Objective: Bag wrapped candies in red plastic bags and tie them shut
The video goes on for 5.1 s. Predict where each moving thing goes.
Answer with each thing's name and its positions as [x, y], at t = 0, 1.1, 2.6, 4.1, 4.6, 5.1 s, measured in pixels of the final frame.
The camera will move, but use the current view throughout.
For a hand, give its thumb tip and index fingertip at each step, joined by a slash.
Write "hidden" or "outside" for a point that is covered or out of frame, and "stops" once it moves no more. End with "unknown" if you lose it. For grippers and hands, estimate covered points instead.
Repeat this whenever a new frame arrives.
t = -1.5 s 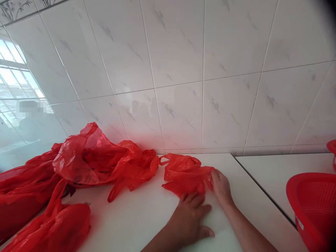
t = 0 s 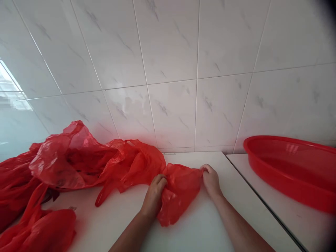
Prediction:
red plastic bag: [180, 189] [174, 188] [177, 186] [177, 233] [186, 216] [187, 223]
right hand: [204, 175]/[200, 173] [206, 178]/[202, 175] [205, 176]/[201, 173] [192, 224]/[186, 232] [187, 206]/[197, 209] [195, 227]/[194, 233]

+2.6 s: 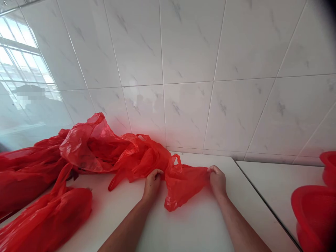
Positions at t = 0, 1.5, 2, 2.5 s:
red plastic bag: [184, 182] [185, 221] [193, 208] [192, 216]
left hand: [159, 177]/[164, 176] [184, 190]/[187, 195] [148, 183]/[148, 172] [170, 207]/[182, 189]
right hand: [212, 177]/[208, 174] [199, 216]/[192, 221] [193, 201]/[203, 205] [200, 221]/[198, 226]

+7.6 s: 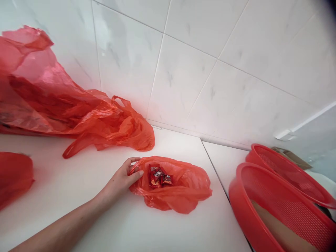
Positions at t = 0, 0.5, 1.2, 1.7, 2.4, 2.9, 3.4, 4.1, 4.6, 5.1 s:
red plastic bag: [173, 186] [176, 188] [174, 188] [180, 172] [191, 172] [194, 183] [182, 182] [178, 176] [185, 180] [170, 192]
left hand: [147, 169]/[144, 160] [147, 169]/[145, 160] [145, 170]/[143, 161] [144, 123]/[140, 120] [174, 115]/[182, 120] [202, 162]/[203, 152] [177, 148]/[174, 153] [162, 173]/[162, 177] [182, 187]/[180, 171] [157, 183]/[167, 178]

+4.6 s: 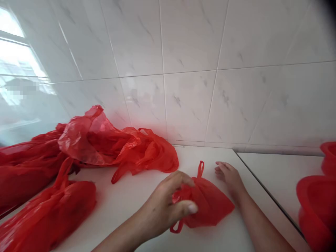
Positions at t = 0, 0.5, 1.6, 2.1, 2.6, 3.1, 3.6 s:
red plastic bag: [206, 203] [196, 218] [78, 214] stops
red plastic bag: [162, 155] [162, 155] [162, 156] [164, 172] [195, 182] [200, 200] [203, 204]
left hand: [198, 211]/[195, 191] [178, 206]/[189, 200] [161, 170]/[165, 169] [189, 181]/[193, 182] unknown
right hand: [218, 164]/[214, 164] [215, 169]/[213, 169] [204, 170]/[202, 173] [197, 181]/[194, 181] [229, 171]/[227, 171] [214, 183]/[219, 196] [225, 233]/[222, 233]

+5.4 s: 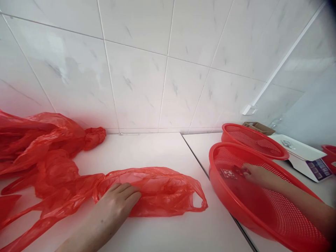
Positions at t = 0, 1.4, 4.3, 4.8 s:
red plastic bag: [156, 192] [156, 192] [147, 198] [157, 199]
bunch of red patterned candy packets: [232, 173] [232, 149] [154, 186] [156, 190]
left hand: [132, 198]/[142, 199] [138, 208]/[147, 204] [140, 215]/[139, 221] [114, 181]/[110, 168]
right hand: [243, 168]/[243, 173] [226, 150]/[226, 151] [166, 188]/[157, 186] [189, 193]/[197, 175]

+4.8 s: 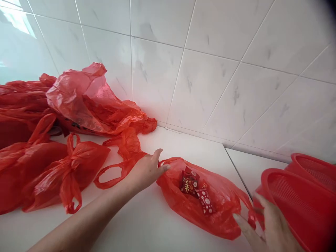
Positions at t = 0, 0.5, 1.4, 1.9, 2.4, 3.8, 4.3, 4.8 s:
red plastic bag: [202, 200] [209, 192] [210, 194] [201, 194] [200, 196] [187, 174] [15, 167] [0, 179]
red plastic bag: [128, 154] [128, 154] [128, 154] [128, 154] [128, 154] [128, 154] [128, 154] [151, 172]
left hand: [167, 165]/[163, 152] [170, 126]/[165, 121] [222, 168]/[224, 155] [198, 155]/[197, 159] [195, 162]/[198, 166] [164, 159]/[180, 153] [53, 134]/[49, 114] [141, 175]/[146, 159]
right hand: [238, 213]/[251, 199] [297, 161]/[289, 160] [217, 148]/[215, 170] [221, 159]/[207, 168] [215, 153]/[204, 152] [203, 162]/[201, 162] [201, 162]/[199, 161] [197, 161]/[195, 162]

